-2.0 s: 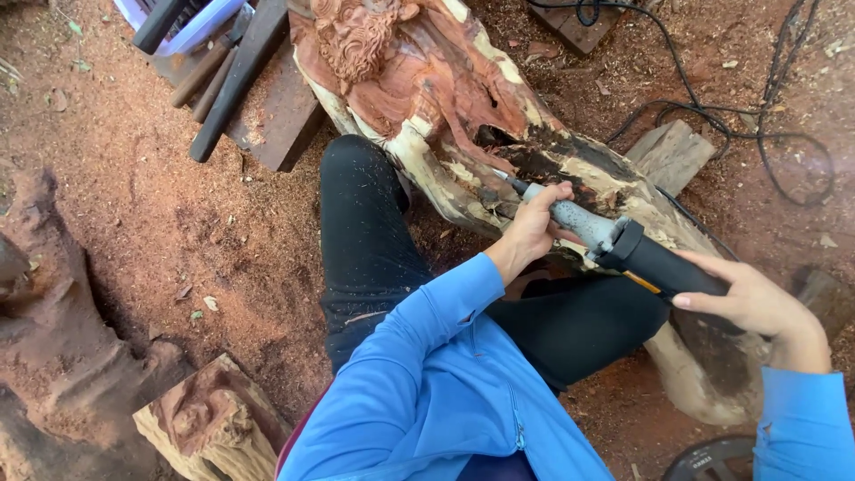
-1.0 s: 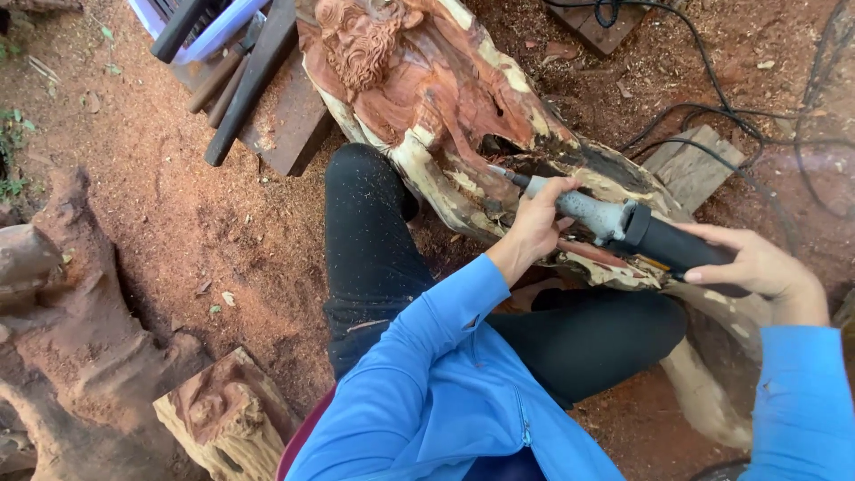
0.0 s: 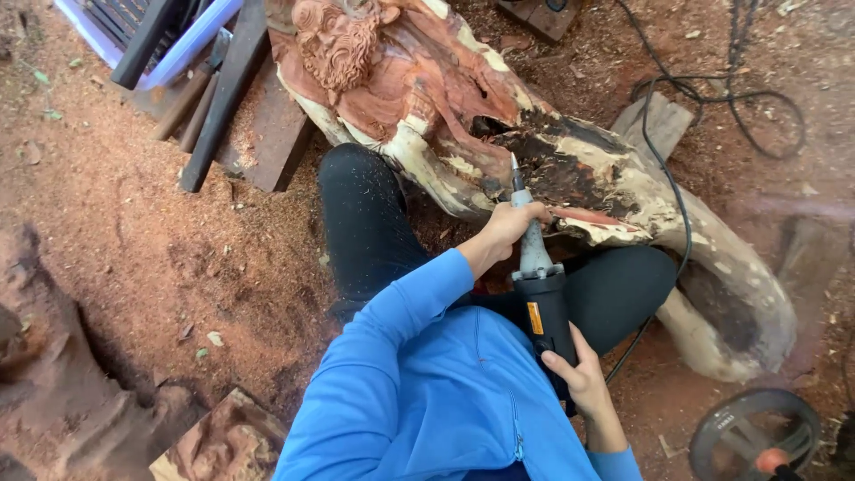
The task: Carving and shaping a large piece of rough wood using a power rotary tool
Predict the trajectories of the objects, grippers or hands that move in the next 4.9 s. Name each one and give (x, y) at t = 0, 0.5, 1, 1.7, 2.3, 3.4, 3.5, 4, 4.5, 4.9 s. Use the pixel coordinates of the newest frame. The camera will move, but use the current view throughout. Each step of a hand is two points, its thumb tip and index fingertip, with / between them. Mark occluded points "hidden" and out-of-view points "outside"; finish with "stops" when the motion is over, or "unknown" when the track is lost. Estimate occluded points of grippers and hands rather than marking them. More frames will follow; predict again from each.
black and grey corded rotary tool: (540, 285) (556, 290) (540, 282) (527, 274) (528, 265) (533, 267) (535, 268) (535, 259) (540, 282) (549, 300)
left hand: (545, 213)/(542, 220) (547, 213)/(552, 216) (530, 205)/(535, 211) (511, 198)/(517, 200) (512, 190)/(511, 196) (513, 194)/(522, 195) (514, 194)/(522, 197) (509, 188)/(516, 188) (526, 209)/(537, 212) (542, 239)/(553, 238)
right hand: (546, 356)/(552, 320) (570, 365)/(581, 321) (554, 352)/(564, 311) (545, 343)/(550, 300) (548, 329)/(554, 290) (553, 337)/(558, 296) (556, 338)/(559, 295) (560, 330)/(563, 285) (554, 357)/(570, 309) (559, 369)/(577, 322)

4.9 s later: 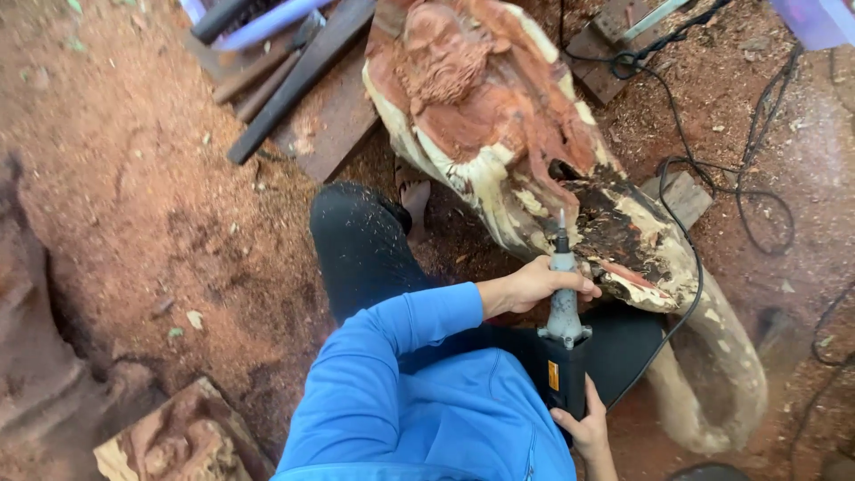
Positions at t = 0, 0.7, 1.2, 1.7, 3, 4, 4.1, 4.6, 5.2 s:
black and grey corded rotary tool: (564, 343) (562, 334) (577, 313) (579, 307) (558, 328) (556, 316) (557, 316) (563, 317) (653, 255)
left hand: (585, 286)/(592, 287) (574, 269)/(581, 271) (580, 245)/(587, 246) (578, 235)/(580, 241) (596, 269)/(604, 269) (580, 255)/(586, 254) (581, 254)/(587, 253) (595, 256)/(601, 257) (659, 173)/(662, 181)
right hand: (553, 411)/(574, 369) (561, 406)/(579, 362) (576, 397)/(598, 341) (582, 395)/(598, 341) (533, 404)/(546, 352) (545, 398)/(555, 342) (545, 397)/(555, 342) (547, 396)/(560, 343) (655, 361)/(696, 279)

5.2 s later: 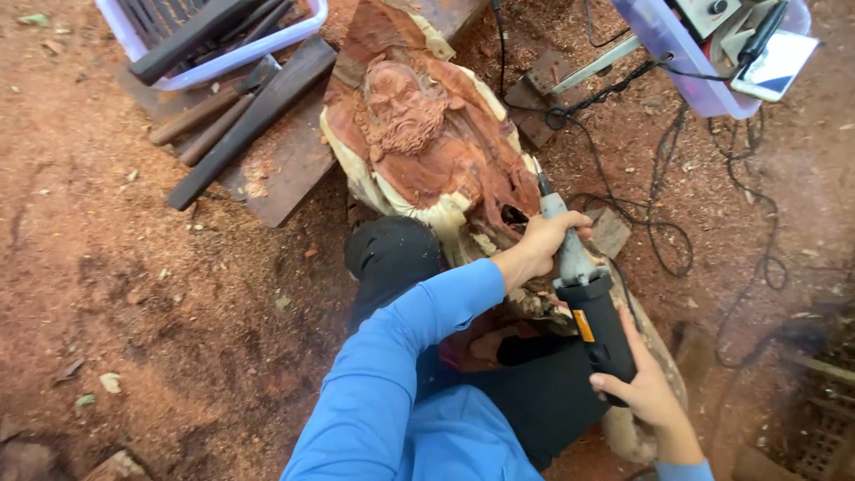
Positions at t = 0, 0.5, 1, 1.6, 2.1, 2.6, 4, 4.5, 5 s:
black and grey corded rotary tool: (584, 289) (567, 301) (556, 321) (555, 329) (544, 326) (551, 328) (577, 381) (554, 360) (549, 361)
left hand: (582, 218)/(584, 224) (573, 237)/(572, 245) (582, 254)/(583, 248) (581, 265)/(575, 271) (566, 262)/(560, 267) (578, 268)/(572, 271) (590, 313)/(594, 309) (543, 304)/(539, 301) (537, 306)/(541, 299)
right hand: (595, 385)/(619, 307) (564, 387)/(581, 334) (544, 408)/(550, 360) (487, 352)/(505, 325) (495, 361)/(494, 355) (522, 362)/(509, 372) (598, 475)/(590, 403) (573, 438)/(585, 382) (567, 430)/(581, 379)

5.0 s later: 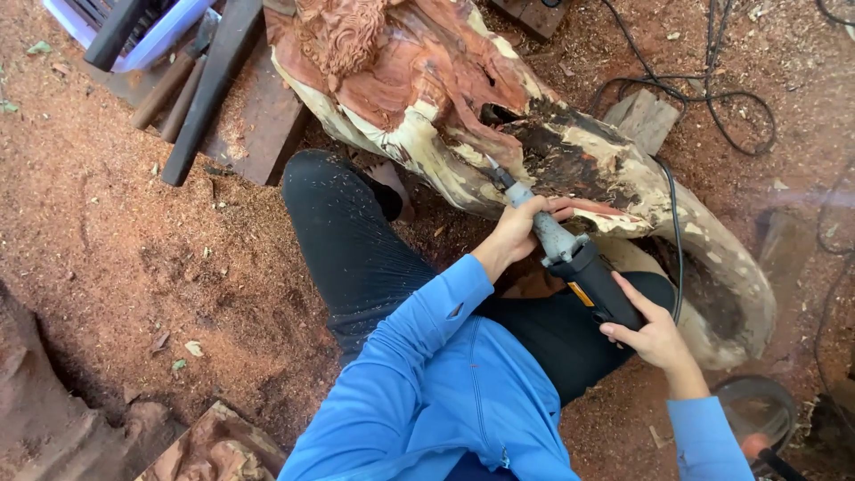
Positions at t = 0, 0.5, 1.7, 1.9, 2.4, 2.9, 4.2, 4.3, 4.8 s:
black and grey corded rotary tool: (573, 261) (574, 252) (573, 243) (573, 243) (548, 245) (532, 230) (531, 231) (528, 231) (517, 237)
left hand: (549, 205)/(557, 198) (545, 200)/(558, 197) (547, 186)/(552, 188) (544, 185)/(552, 185) (525, 171)/(529, 174) (515, 159)/(517, 164) (513, 163)/(516, 166) stops
right hand: (601, 328)/(612, 273) (606, 316)/(615, 263) (606, 318)/(611, 262) (609, 317)/(613, 259) (585, 330)/(596, 263) (565, 319)/(577, 255) (568, 317)/(578, 251) (563, 319)/(573, 253) (538, 326)/(556, 268)

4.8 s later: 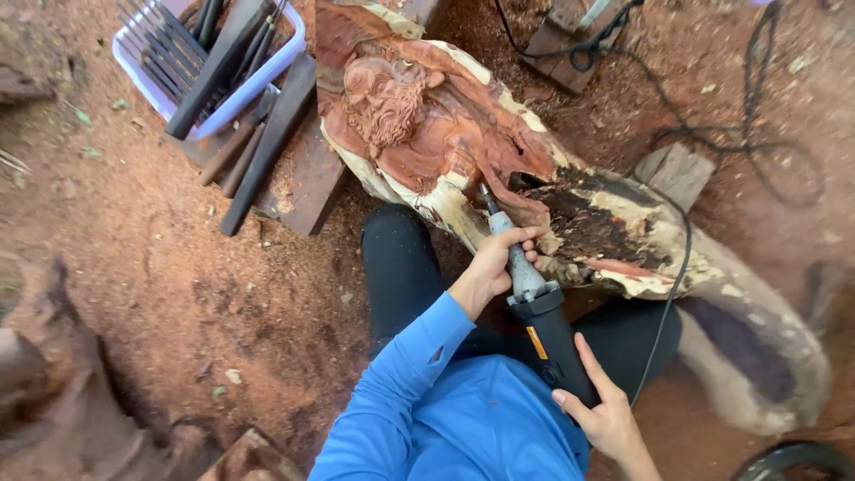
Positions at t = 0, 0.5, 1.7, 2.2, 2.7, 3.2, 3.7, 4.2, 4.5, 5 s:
black and grey corded rotary tool: (537, 305) (532, 315) (533, 322) (536, 335) (527, 328) (529, 338) (530, 343) (542, 339) (557, 339) (554, 328)
left hand: (528, 232)/(540, 230) (525, 245)/(536, 240) (526, 249)/(543, 246) (531, 264)/(541, 248) (523, 243)/(532, 252) (523, 260)/(532, 250) (524, 264)/(531, 252) (534, 263)/(544, 256) (544, 250)/(550, 255) (536, 249)/(544, 237)
right hand: (557, 400)/(578, 339) (548, 410)/(566, 351) (543, 420)/(566, 360) (550, 437)/(571, 376) (538, 443)/(559, 375) (541, 453)/(563, 387) (545, 458)/(566, 393) (559, 450)/(580, 384) (579, 448)/(596, 386) (584, 442)/(596, 372)

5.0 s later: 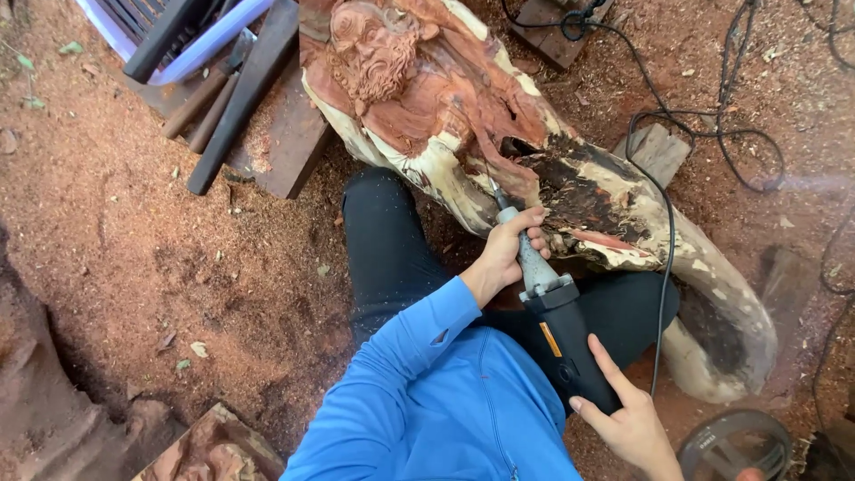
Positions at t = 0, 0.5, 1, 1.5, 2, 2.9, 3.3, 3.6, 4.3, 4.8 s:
black and grey corded rotary tool: (550, 298) (566, 320) (549, 312) (553, 316) (553, 320) (564, 323) (573, 325) (580, 328) (554, 293) (564, 293)
left hand: (536, 219)/(542, 207) (549, 243)/(559, 233) (537, 230)/(537, 215) (539, 238)/(542, 222) (539, 241)/(545, 229) (549, 244)/(559, 232) (555, 244)/(565, 232) (564, 247)/(572, 234) (536, 212)/(537, 195) (541, 215)/(544, 199)
right hand: (578, 407)/(591, 340) (594, 427)/(609, 362) (578, 427)/(590, 364) (586, 433)/(595, 366) (587, 436)/(596, 367) (599, 440)/(608, 372) (611, 446)/(618, 379) (616, 449)/(626, 385) (592, 419)/(604, 349) (604, 415)/(617, 346)

